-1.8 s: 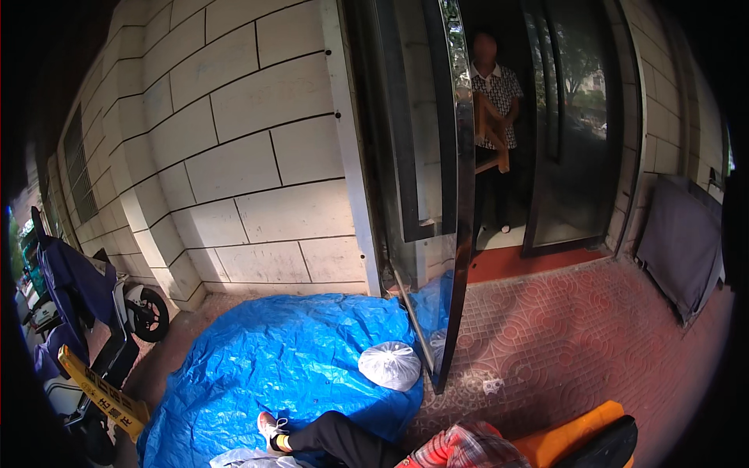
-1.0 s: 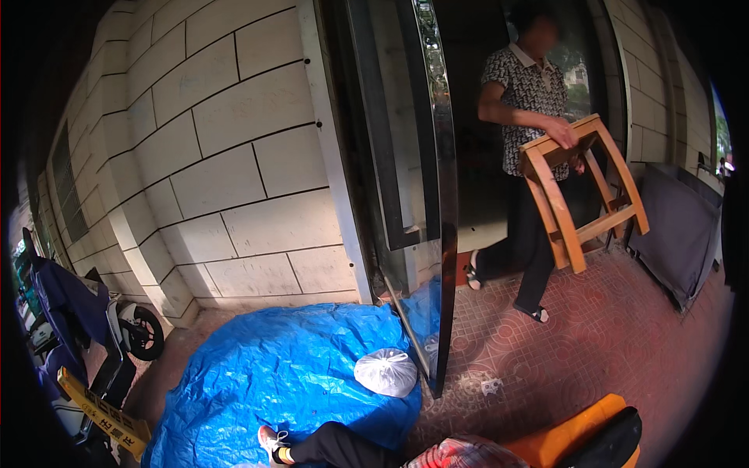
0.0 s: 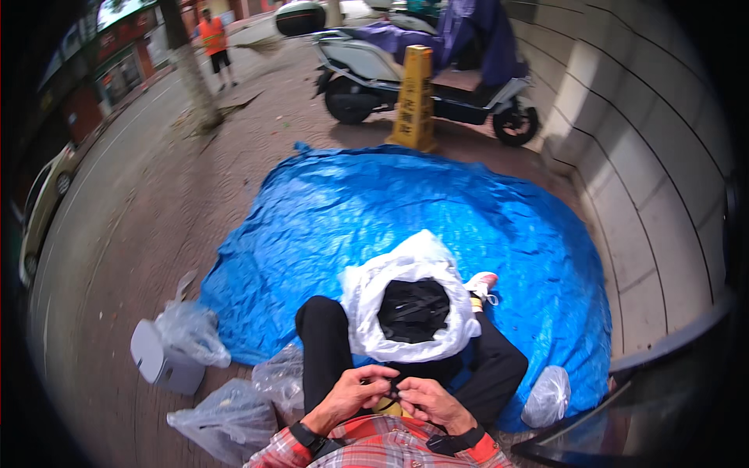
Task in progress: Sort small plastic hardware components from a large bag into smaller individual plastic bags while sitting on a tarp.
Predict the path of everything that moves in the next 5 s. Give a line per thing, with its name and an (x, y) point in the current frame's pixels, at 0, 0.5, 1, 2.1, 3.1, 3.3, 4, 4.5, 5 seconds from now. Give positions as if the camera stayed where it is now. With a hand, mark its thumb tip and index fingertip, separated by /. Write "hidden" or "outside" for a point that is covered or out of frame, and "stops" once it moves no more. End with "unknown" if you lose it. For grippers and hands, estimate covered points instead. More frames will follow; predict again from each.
short black strap: (393, 390) (393, 378) (380, 380) (386, 377) (394, 377) (396, 377) (402, 365) (404, 374) (419, 378)
left hand: (387, 384)/(394, 375) (397, 384)/(400, 376) (394, 386)/(396, 379) (399, 384)/(402, 376) (403, 384)/(404, 377) (403, 379)/(400, 370) (401, 375)/(398, 364) (396, 376)/(399, 373) (409, 380)/(412, 379)
right hand: (404, 394)/(397, 393) (406, 380)/(403, 379) (402, 380)/(404, 384) (400, 381)/(406, 390) (406, 381)/(409, 388) (397, 382)/(408, 373) (407, 360)/(406, 367) (409, 366)/(407, 375) (422, 370)/(422, 380)

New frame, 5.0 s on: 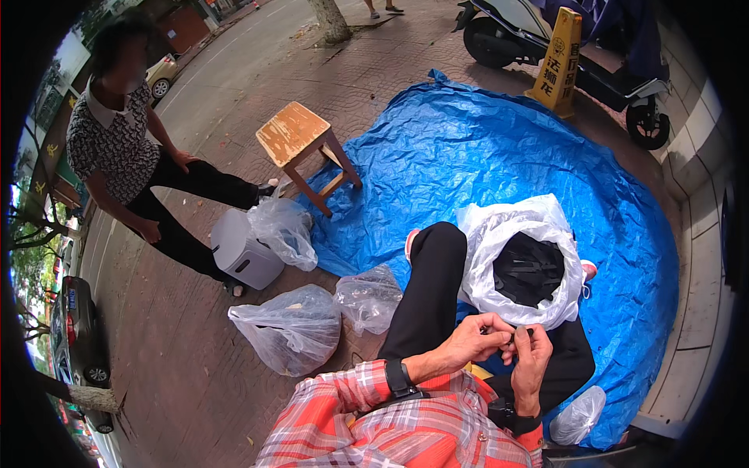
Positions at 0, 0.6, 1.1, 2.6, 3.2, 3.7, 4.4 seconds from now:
short black strap: (515, 335) (502, 331) (499, 330) (484, 322) (481, 323) (483, 333) (486, 333)
left hand: (507, 333)/(508, 334) (495, 333)/(498, 329) (494, 332)/(497, 330) (476, 340)/(487, 326) (491, 337)/(493, 327) (490, 350)/(495, 336) (488, 355)/(494, 335)
right hand: (521, 327)/(515, 337) (515, 322)/(507, 330) (510, 323)/(503, 331) (499, 338)/(485, 344) (503, 330)/(493, 326) (502, 343)/(506, 332) (494, 338)/(495, 345)

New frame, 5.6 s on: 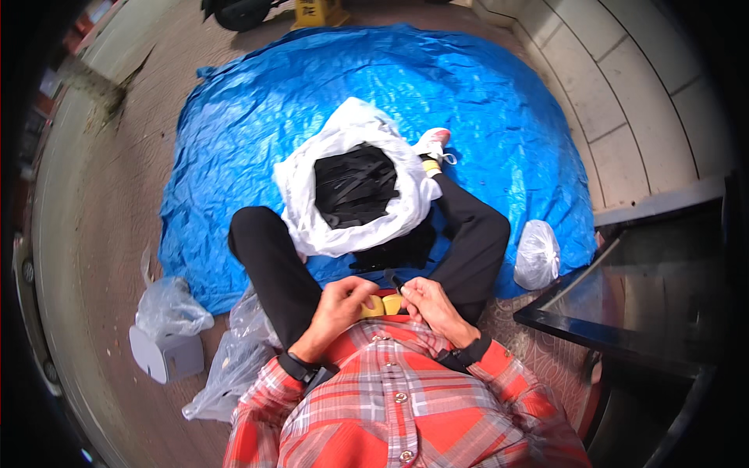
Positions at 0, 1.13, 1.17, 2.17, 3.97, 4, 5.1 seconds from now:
short black strap: hidden (380, 197) (385, 196) (360, 279) (351, 276) (352, 274) (355, 280)
left hand: (370, 287)/(374, 288) (322, 294)/(327, 286) (322, 291)/(328, 283) (329, 284)/(334, 272) (352, 288)/(345, 276) (352, 287)/(345, 275) (349, 285)/(351, 279)
right hand: (405, 290)/(403, 296) (382, 196)/(382, 192) (385, 197)/(384, 191) (370, 297)/(361, 277) (347, 278)/(356, 271) (349, 273)/(358, 268) (361, 270)/(357, 279)

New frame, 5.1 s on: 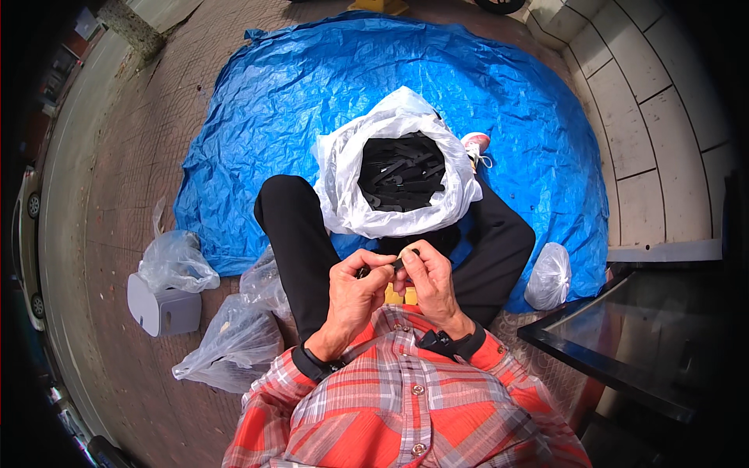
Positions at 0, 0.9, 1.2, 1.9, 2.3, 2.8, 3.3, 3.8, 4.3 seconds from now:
short black strap: (397, 263) (386, 272) (382, 271) (381, 268) (377, 276) (372, 269) (377, 269) (377, 273) (377, 279)
left hand: (390, 267)/(393, 262) (394, 266)/(394, 256) (386, 274)/(394, 259) (394, 284)/(395, 260) (386, 288)/(386, 273) (384, 279)/(380, 265) (393, 279)/(387, 265) (394, 279)/(388, 266) (400, 291)/(399, 274)
right hand: (406, 254)/(399, 262) (396, 287)/(400, 277) (404, 271)/(410, 263) (408, 266)/(399, 274) (395, 286)/(387, 290) (396, 276)/(385, 265) (402, 263)/(397, 265) (401, 271)/(404, 265) (396, 281)/(399, 283)

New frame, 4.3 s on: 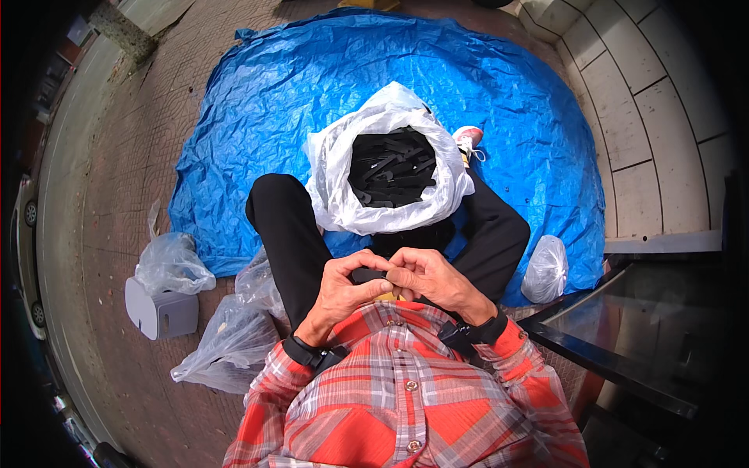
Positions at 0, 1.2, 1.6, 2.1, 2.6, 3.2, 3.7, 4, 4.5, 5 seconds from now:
short black strap: hidden hidden hidden (431, 218) (394, 227) (401, 249) (395, 254) (396, 250) (385, 263) (386, 275)
handful of small metal buckles: hidden (371, 281) (357, 289) (375, 248) (369, 267) (357, 258) (358, 258) (363, 271) (355, 267) (353, 267)
left hand: (391, 287)/(390, 269) (373, 268)/(382, 262) (357, 260)/(372, 278) (401, 254)/(401, 229) (371, 241)/(387, 237) (368, 261)/(374, 246) (377, 263)/(377, 243) (372, 253)/(376, 240) (357, 248)/(371, 241) (371, 266)/(378, 258)
right hand: (387, 277)/(391, 279) (457, 240)/(456, 234) (417, 184)/(414, 174) (425, 224)/(424, 215) (408, 248)/(402, 219) (415, 258)/(410, 248) (409, 265)/(404, 255) (407, 263)/(401, 251) (399, 274)/(392, 265) (401, 281)/(391, 274)

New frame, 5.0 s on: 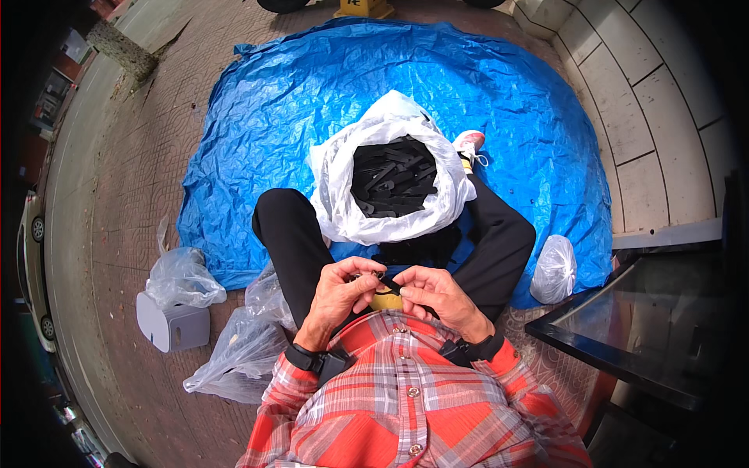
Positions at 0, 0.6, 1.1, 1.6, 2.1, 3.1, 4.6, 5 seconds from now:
short black strap: (390, 284) (377, 286) (378, 296) (382, 262) (390, 264) (390, 273) (375, 270) (374, 275)
handful of small metal buckles: (357, 278) (357, 291) (355, 298) (358, 281) (358, 281) (359, 282) (361, 279) hidden
left hand: (374, 276)/(381, 268) (385, 297)/(386, 281) (389, 305)/(388, 288) (384, 274)/(376, 262) (373, 269)/(376, 264) (384, 275)/(387, 269) (388, 284)/(388, 272) (391, 288)/(391, 275)
right hand: (404, 290)/(395, 283) (397, 290)/(392, 285) (399, 295)/(400, 303) (376, 277)/(390, 263) (392, 261)/(390, 267) (396, 270)/(395, 271) (396, 273)/(386, 268) (398, 276)/(398, 273)

